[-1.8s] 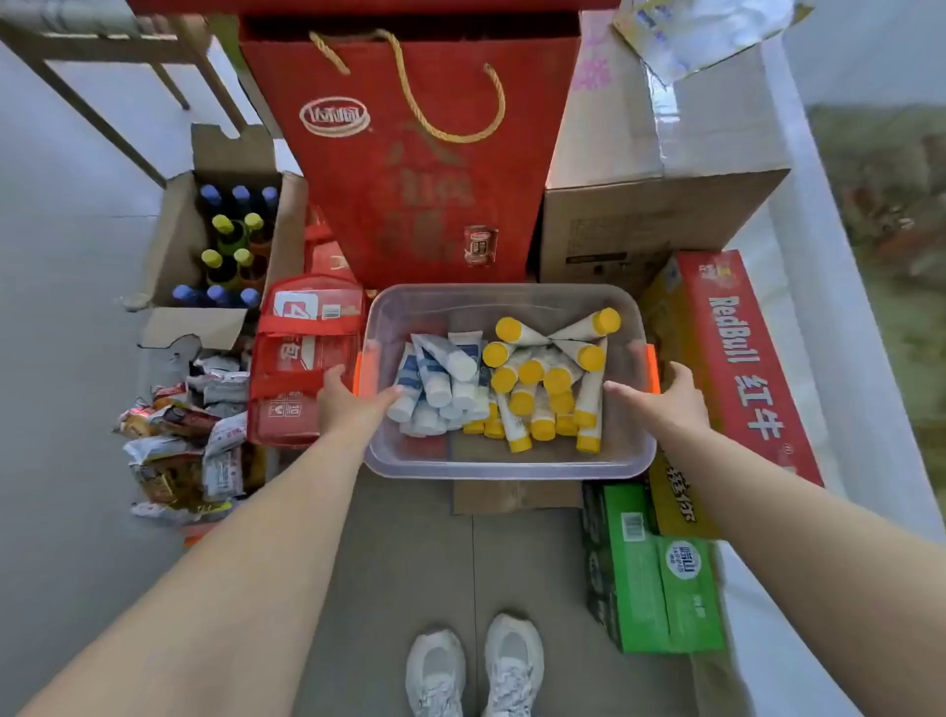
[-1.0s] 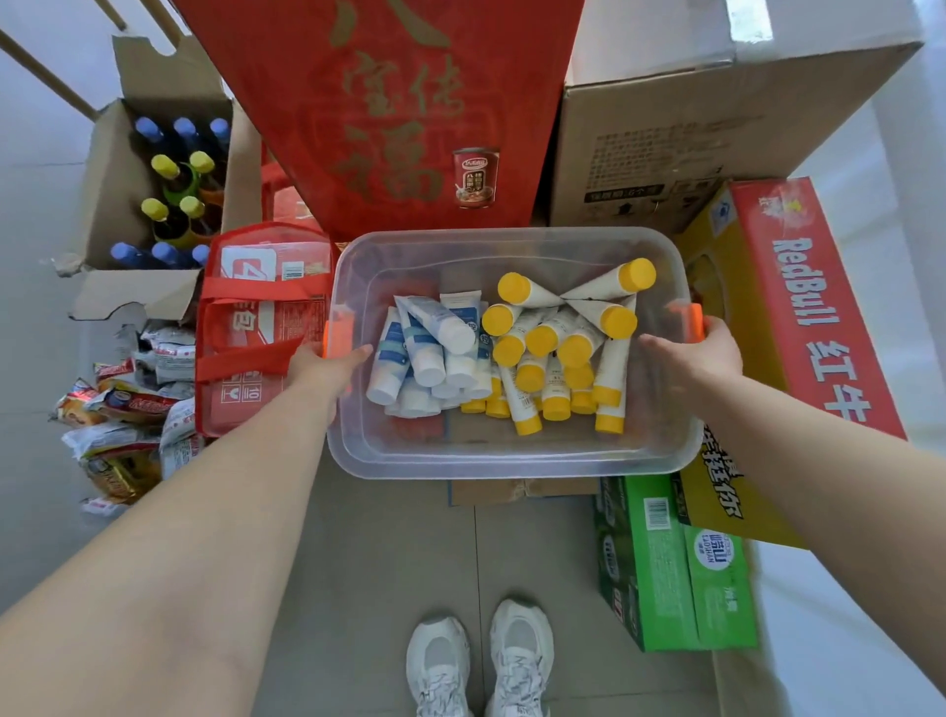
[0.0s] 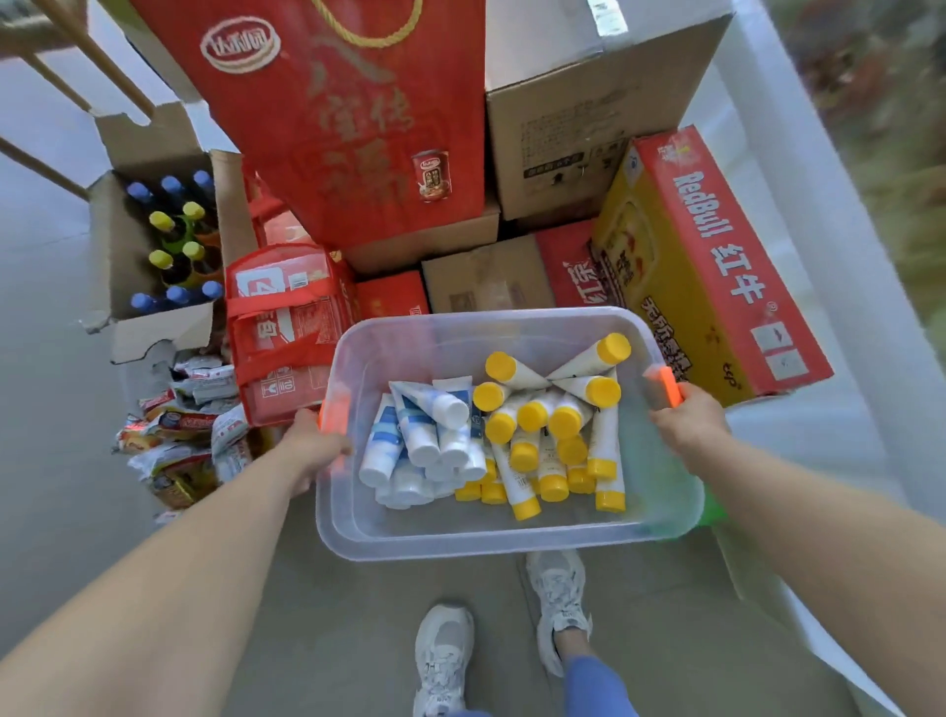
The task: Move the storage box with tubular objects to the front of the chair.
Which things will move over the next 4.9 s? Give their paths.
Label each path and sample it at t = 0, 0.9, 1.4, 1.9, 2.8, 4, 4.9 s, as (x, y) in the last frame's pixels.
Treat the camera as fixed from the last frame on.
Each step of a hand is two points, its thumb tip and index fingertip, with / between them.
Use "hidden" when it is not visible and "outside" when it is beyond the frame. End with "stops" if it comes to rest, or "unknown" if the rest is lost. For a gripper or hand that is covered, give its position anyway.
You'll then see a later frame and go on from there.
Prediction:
clear storage box with orange latches: (506, 432) (637, 599) outside outside outside hidden hidden
left hand: (348, 453)/(323, 424) (440, 516)/(421, 455) (548, 584)/(549, 522) outside outside unknown
right hand: (655, 410)/(657, 404) (867, 700)/(877, 687) outside outside unknown

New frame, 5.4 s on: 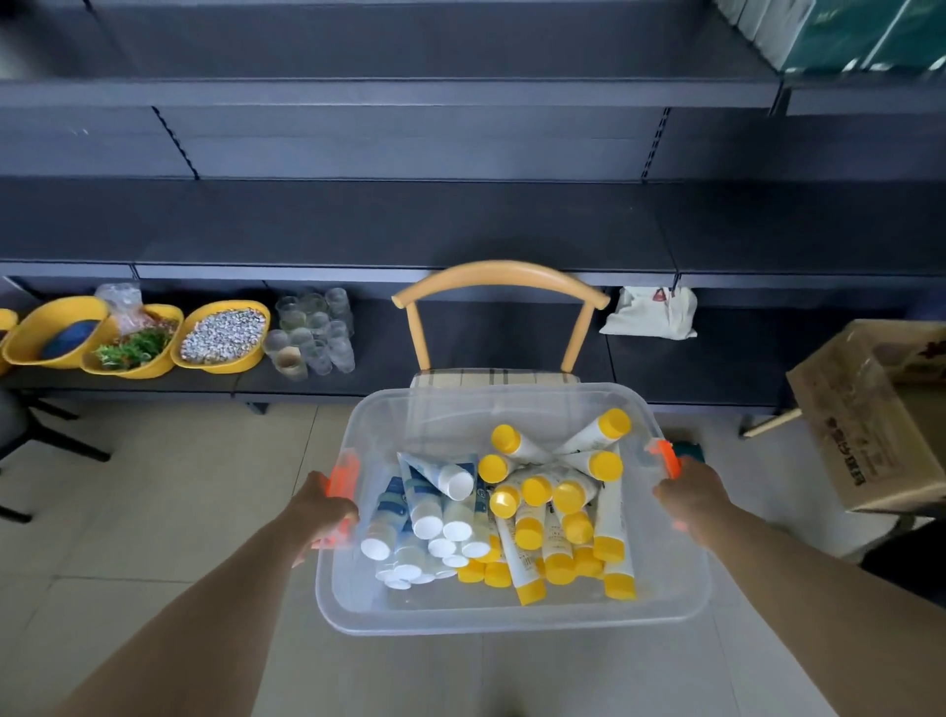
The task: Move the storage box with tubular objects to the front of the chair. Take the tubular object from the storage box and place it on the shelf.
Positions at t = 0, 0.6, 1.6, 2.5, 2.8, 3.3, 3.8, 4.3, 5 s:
clear storage box with orange latches: (511, 510) (486, 388) (506, 393) (500, 363) stops
white tube with yellow cap: (522, 446) (522, 446) (522, 446) (522, 446) (522, 446) (511, 387) (482, 386) (483, 386) (469, 359)
white tube with yellow cap: (596, 433) (596, 433) (596, 433) (596, 433) (596, 433) (580, 382) (589, 400) (595, 416) (582, 380)
left hand: (352, 524)/(337, 495) (369, 407)/(359, 389) (405, 418)/(389, 403) (474, 357)/(462, 336) (521, 361)/(516, 343) (528, 378)/(528, 376) (484, 387)/(490, 373) (483, 387)/(493, 372) (477, 353)/(470, 342)
right hand: (660, 484)/(664, 480) (619, 410)/(623, 408) (616, 415)/(618, 404) (571, 348)/(575, 329) (560, 348)/(558, 332) (551, 384)/(553, 382) (554, 388)/(564, 374) (569, 382)/(577, 374) (576, 365)/(576, 351)

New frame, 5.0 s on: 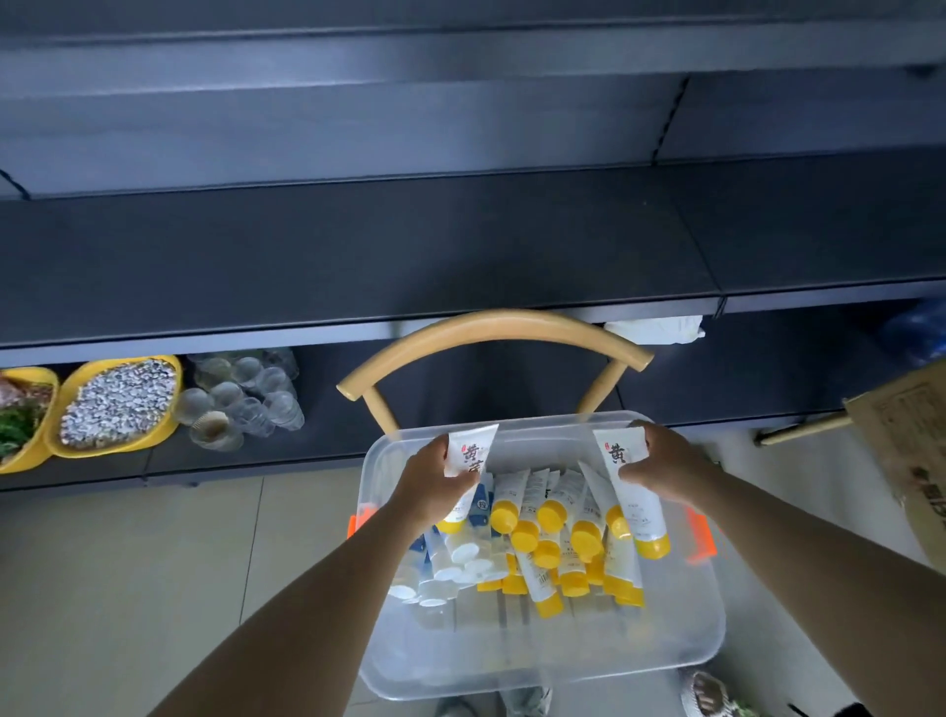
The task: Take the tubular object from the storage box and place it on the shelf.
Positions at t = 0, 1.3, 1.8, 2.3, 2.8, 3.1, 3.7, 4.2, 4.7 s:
white tube with yellow cap: (466, 475) outside outside outside stops
white tube with yellow cap: (634, 491) outside outside outside outside outside stops
left hand: (477, 468)/(463, 444) outside outside outside outside outside (460, 144)/(437, 90) (448, 361)/(449, 301) (515, 496)/(506, 457)
right hand: (625, 474)/(618, 444) outside outside outside outside outside (592, 146)/(613, 84) (591, 364)/(580, 298) (576, 489)/(578, 453)

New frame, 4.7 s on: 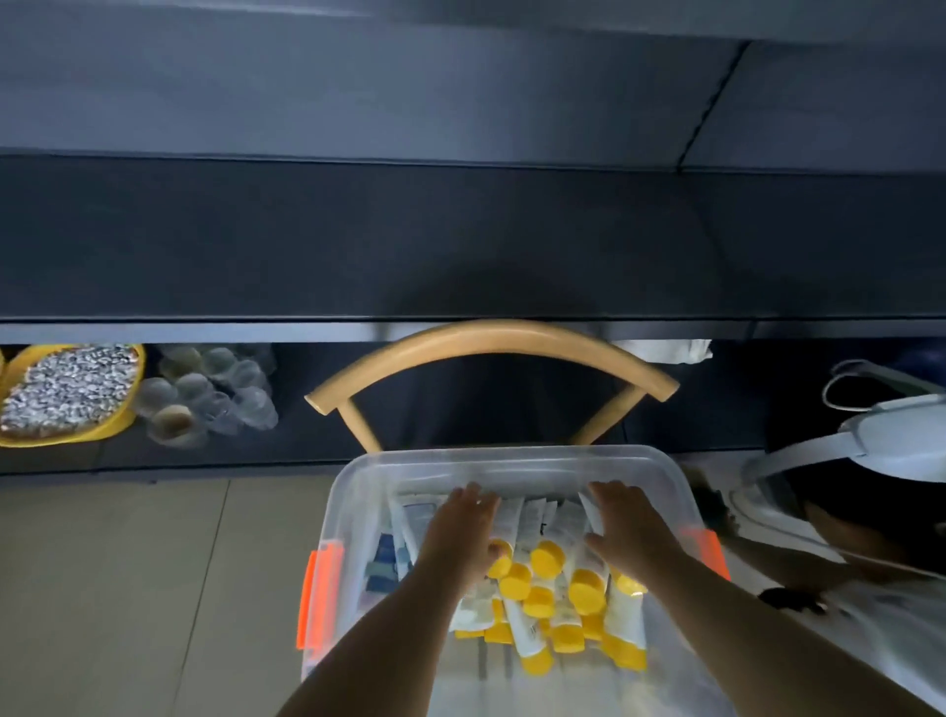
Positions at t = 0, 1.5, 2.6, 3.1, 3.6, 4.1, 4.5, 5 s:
white tube with yellow cap: (503, 538) (30, 99) outside outside outside stops
white tube with yellow cap: (609, 543) (669, 244) outside outside outside stops
left hand: (509, 537)/(500, 488) (97, 102)/(83, 62) outside outside outside outside (273, 547)/(289, 426) (434, 639)/(435, 550)
right hand: (578, 531)/(582, 488) (761, 147)/(677, 161) outside outside outside outside (436, 495)/(476, 361) (563, 619)/(579, 540)

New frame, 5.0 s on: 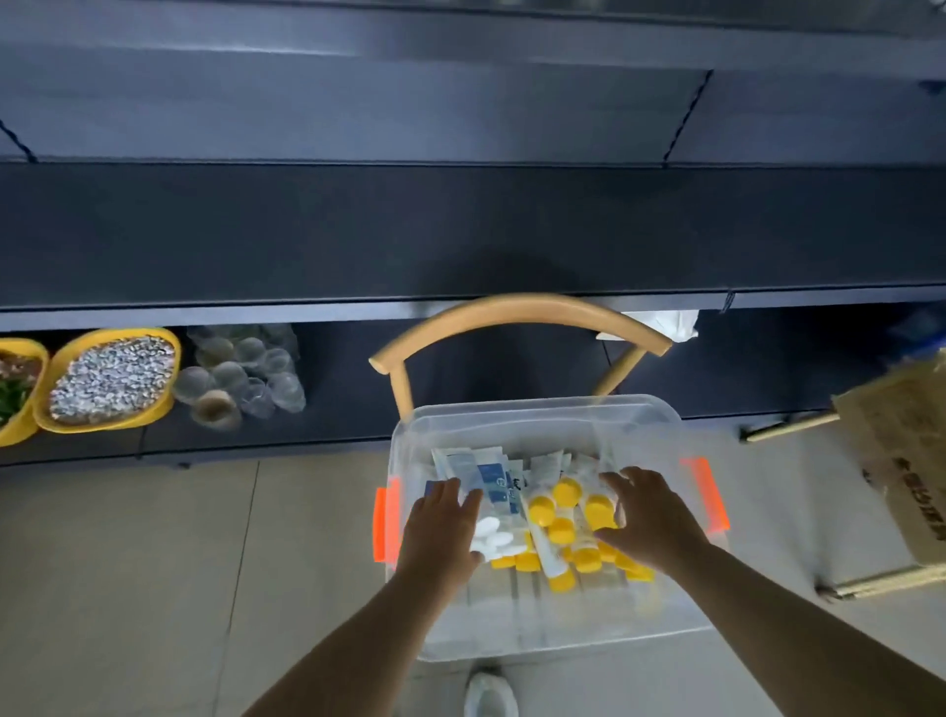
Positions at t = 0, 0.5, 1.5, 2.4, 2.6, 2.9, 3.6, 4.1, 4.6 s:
white tube with yellow cap: hidden (544, 483) (549, 487) (524, 462) (496, 461) (390, 406) outside outside outside
white tube with yellow cap: hidden (598, 484) (593, 495) (600, 491) (613, 491) (645, 445) outside outside outside
left hand: (488, 543)/(483, 478) (555, 504)/(541, 451) (548, 486)/(568, 460) (529, 481)/(518, 457) (505, 490)/(497, 459) (393, 446)/(393, 377) outside outside outside
right hand: (589, 526)/(597, 468) (583, 482)/(606, 452) (609, 483)/(591, 457) (629, 471)/(614, 466) (638, 475)/(628, 467) (673, 431)/(651, 405) outside outside outside

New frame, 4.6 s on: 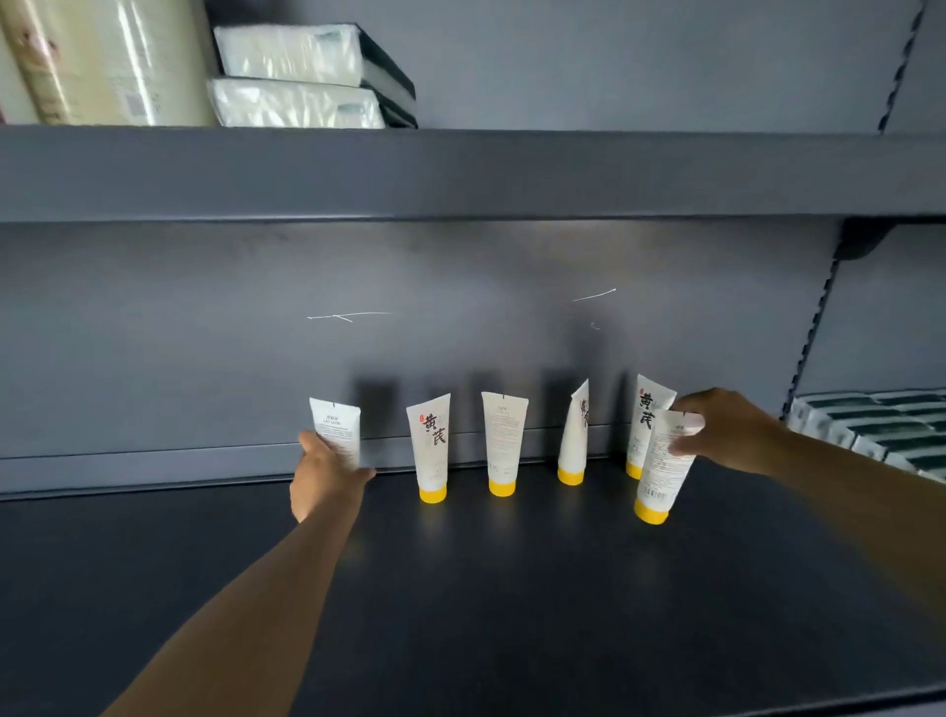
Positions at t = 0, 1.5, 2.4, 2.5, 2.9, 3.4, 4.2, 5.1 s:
white tube with yellow cap: (340, 448) (359, 446) (362, 442) (362, 442) (362, 442) (362, 442) hidden hidden
white tube with yellow cap: (667, 466) (651, 470) (646, 466) (646, 466) (646, 466) (646, 466) hidden hidden
left hand: (368, 470)/(325, 454) (387, 466)/(345, 448) (390, 500)/(343, 463) (412, 540)/(363, 490) outside outside outside outside
right hand: (672, 454)/(666, 417) (652, 440)/(645, 411) (669, 451)/(653, 419) (677, 490)/(660, 451) outside outside outside outside

